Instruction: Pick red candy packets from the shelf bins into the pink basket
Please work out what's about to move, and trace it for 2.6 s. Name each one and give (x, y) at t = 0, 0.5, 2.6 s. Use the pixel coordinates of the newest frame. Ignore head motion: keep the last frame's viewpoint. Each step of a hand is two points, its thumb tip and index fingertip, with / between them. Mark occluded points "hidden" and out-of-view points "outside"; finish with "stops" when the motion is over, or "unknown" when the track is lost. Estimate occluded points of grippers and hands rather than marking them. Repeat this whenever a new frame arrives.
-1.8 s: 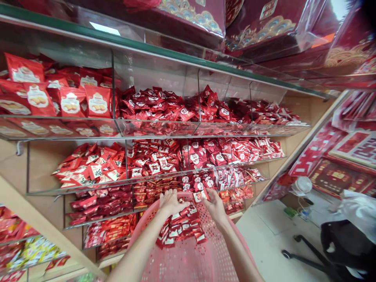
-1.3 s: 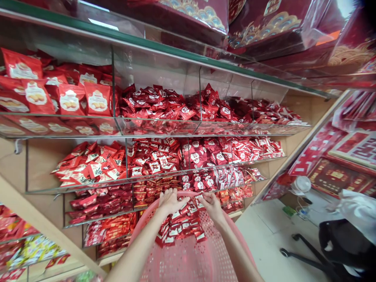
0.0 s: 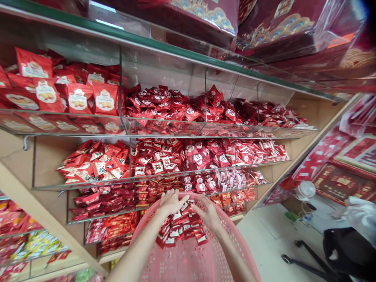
small red and white candy packet: (192, 204) (174, 161) hidden
left hand: (189, 196)/(180, 194) (188, 195)/(180, 196) (182, 186)/(180, 188)
right hand: (194, 204)/(194, 198) (174, 167)/(172, 161) (163, 221)/(163, 210)

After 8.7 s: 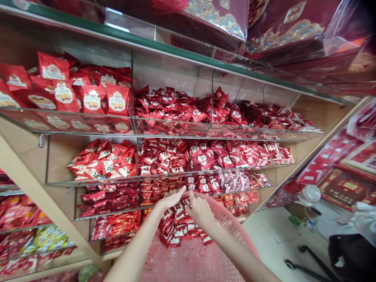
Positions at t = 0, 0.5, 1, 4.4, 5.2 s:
pink plastic basket: (195, 251) (195, 250) (194, 251) (205, 261) outside
left hand: (186, 187)/(183, 189) (185, 187)/(183, 188) (186, 187)/(184, 188) (192, 190)/(187, 192) (184, 216)/(179, 216)
right hand: (192, 205)/(189, 195) (185, 199)/(190, 198) (173, 166)/(180, 162) (218, 198)/(218, 205) (216, 219)/(216, 227)

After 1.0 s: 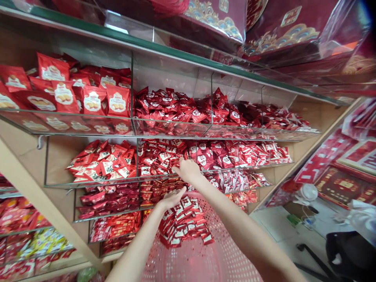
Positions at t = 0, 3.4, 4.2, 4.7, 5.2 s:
pink plastic basket: (195, 251) (205, 261) outside outside (218, 279)
left hand: (186, 187)/(184, 188) (193, 190)/(187, 192) (185, 216)/(180, 216) (205, 239)/(200, 238) (208, 212)/(203, 212)
right hand: (174, 166)/(180, 163) (218, 198)/(218, 205) (216, 219)/(216, 227) (240, 250)/(239, 259) (240, 219)/(238, 227)

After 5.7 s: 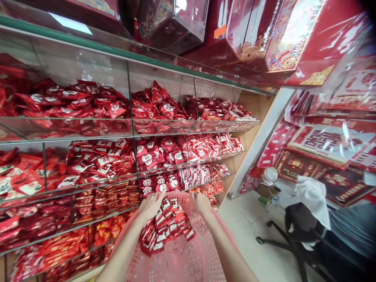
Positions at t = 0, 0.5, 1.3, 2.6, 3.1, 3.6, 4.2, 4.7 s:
pink plastic basket: (177, 248) (183, 245) (179, 232) (182, 244) (182, 247) (181, 240) (179, 238) (180, 237)
dark red packet with round white label: hidden hidden (179, 156) hidden (200, 235) stops
right hand: (192, 192)/(194, 198) (196, 190)/(197, 196) (179, 158)/(180, 155) unknown

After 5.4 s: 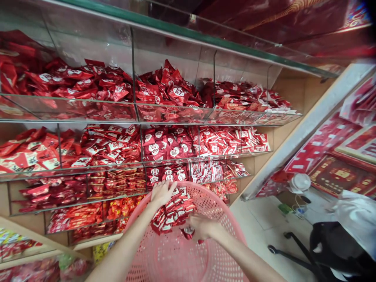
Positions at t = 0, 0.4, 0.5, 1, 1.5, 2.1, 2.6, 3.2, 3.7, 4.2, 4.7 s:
dark red packet with round white label: (188, 232) (187, 232) (187, 234) (190, 231) (189, 230) (182, 227) stops
dark red packet with round white label: hidden hidden hidden hidden hidden hidden hidden (184, 149) (183, 149) (174, 205) (170, 234)
right hand: (195, 241)/(189, 233) (192, 234)/(184, 225) (194, 239)/(183, 226) (195, 226)/(189, 225) (196, 239)/(189, 229) (189, 228)/(183, 224) (200, 259)/(200, 255) (181, 184)/(183, 191) (179, 152)/(181, 157) (181, 202)/(185, 205) (175, 235)/(179, 227)

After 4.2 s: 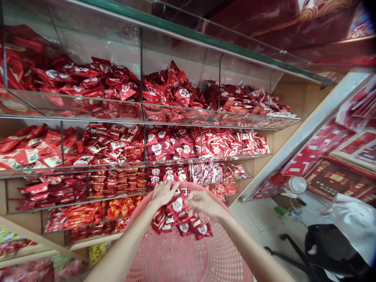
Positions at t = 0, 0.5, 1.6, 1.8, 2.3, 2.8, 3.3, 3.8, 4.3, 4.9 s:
dark red packet with round white label: (177, 205) (171, 234) stops
dark red packet with round white label: hidden (187, 149) (185, 147) (186, 147) (201, 208) (199, 225) (193, 238) stops
right hand: (184, 202)/(188, 205) (176, 236)/(179, 227) (181, 149)/(191, 141) (184, 148)/(193, 137) (197, 208)/(199, 206) (197, 215)/(197, 217) (196, 231)/(197, 235) (197, 237)/(201, 242) (192, 172)/(192, 175) (179, 150)/(184, 142)

